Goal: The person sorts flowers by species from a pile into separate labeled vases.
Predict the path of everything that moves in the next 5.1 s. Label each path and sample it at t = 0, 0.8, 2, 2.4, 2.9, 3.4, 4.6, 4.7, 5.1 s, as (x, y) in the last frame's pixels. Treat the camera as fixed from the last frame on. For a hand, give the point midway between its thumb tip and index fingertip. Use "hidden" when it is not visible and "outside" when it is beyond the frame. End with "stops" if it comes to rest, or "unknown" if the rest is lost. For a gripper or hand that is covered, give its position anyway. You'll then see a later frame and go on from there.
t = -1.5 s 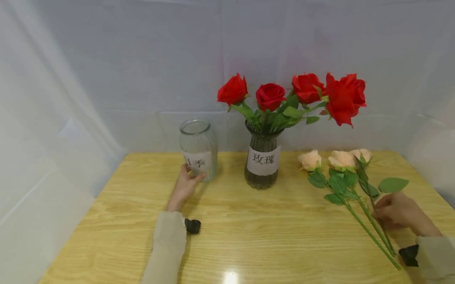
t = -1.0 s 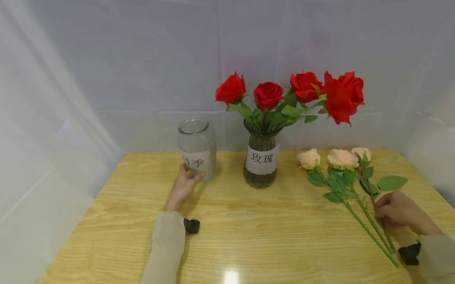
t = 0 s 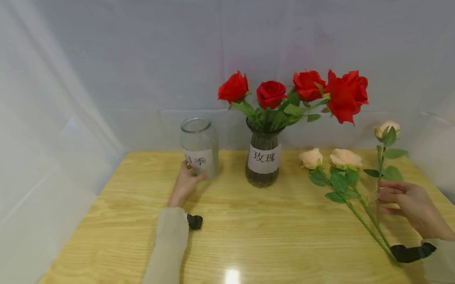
peach rose with dark leaves: (381, 166) (381, 162) (380, 159) (379, 157) (379, 156) (371, 154) (346, 150) (343, 150) (335, 151)
right hand: (369, 186) (361, 182) (354, 172) (349, 170) (344, 169) (333, 169) (307, 159) (305, 159) (295, 159)

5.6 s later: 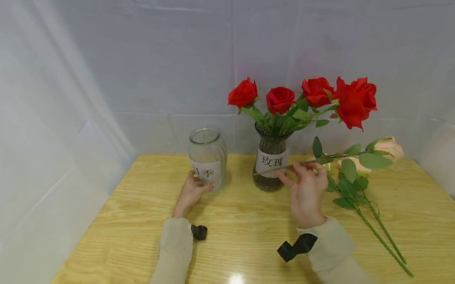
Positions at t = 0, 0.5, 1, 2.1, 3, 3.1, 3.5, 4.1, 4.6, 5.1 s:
peach rose with dark leaves: (338, 156) (333, 158) (322, 157) (299, 155) (284, 132) (278, 127) (261, 103) (210, 96) (195, 133) (195, 133)
right hand: (293, 163) (283, 162) (270, 158) (248, 149) (225, 136) (222, 134) (218, 129) (207, 133) (215, 139) (228, 152)

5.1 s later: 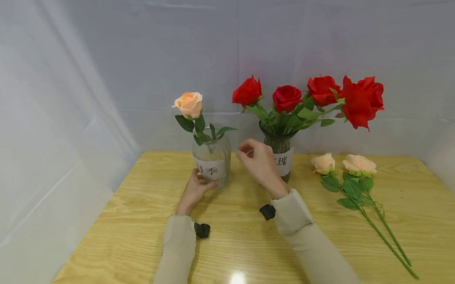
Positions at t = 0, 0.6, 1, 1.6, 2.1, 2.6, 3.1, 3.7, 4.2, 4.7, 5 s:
right hand: (232, 151) (247, 163) (257, 169) (272, 174) (289, 179) (306, 182) (323, 185) (340, 193) (349, 201) unknown

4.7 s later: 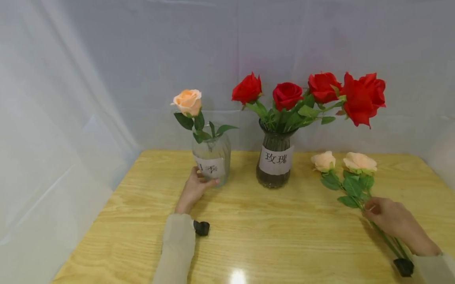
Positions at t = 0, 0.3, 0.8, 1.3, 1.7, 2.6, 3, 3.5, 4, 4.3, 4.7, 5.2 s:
peach rose with long green stem: (356, 201) (356, 201) (356, 202) (348, 198) (359, 190) (371, 181) (388, 178) (389, 174) (382, 166) (379, 162) stops

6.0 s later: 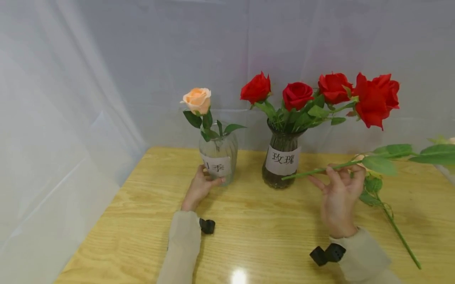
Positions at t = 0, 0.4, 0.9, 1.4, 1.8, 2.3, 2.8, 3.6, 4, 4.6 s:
peach rose with long green stem: (377, 159) (368, 154) (359, 152) (348, 151) (340, 142) (333, 135) (321, 129) (272, 87) (235, 78) (225, 120)
right hand: (325, 164) (317, 161) (305, 155) (290, 149) (277, 143) (262, 139) (252, 129) (225, 117) (216, 125) (229, 141)

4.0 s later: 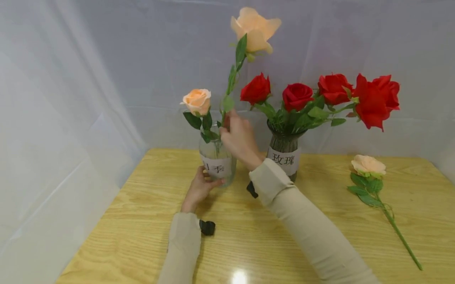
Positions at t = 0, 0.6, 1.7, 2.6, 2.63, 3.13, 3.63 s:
peach rose with long green stem: (235, 79) (225, 120) stops
right hand: (216, 126) (229, 141) (263, 168) (298, 179) (300, 179) (321, 182) (339, 188)

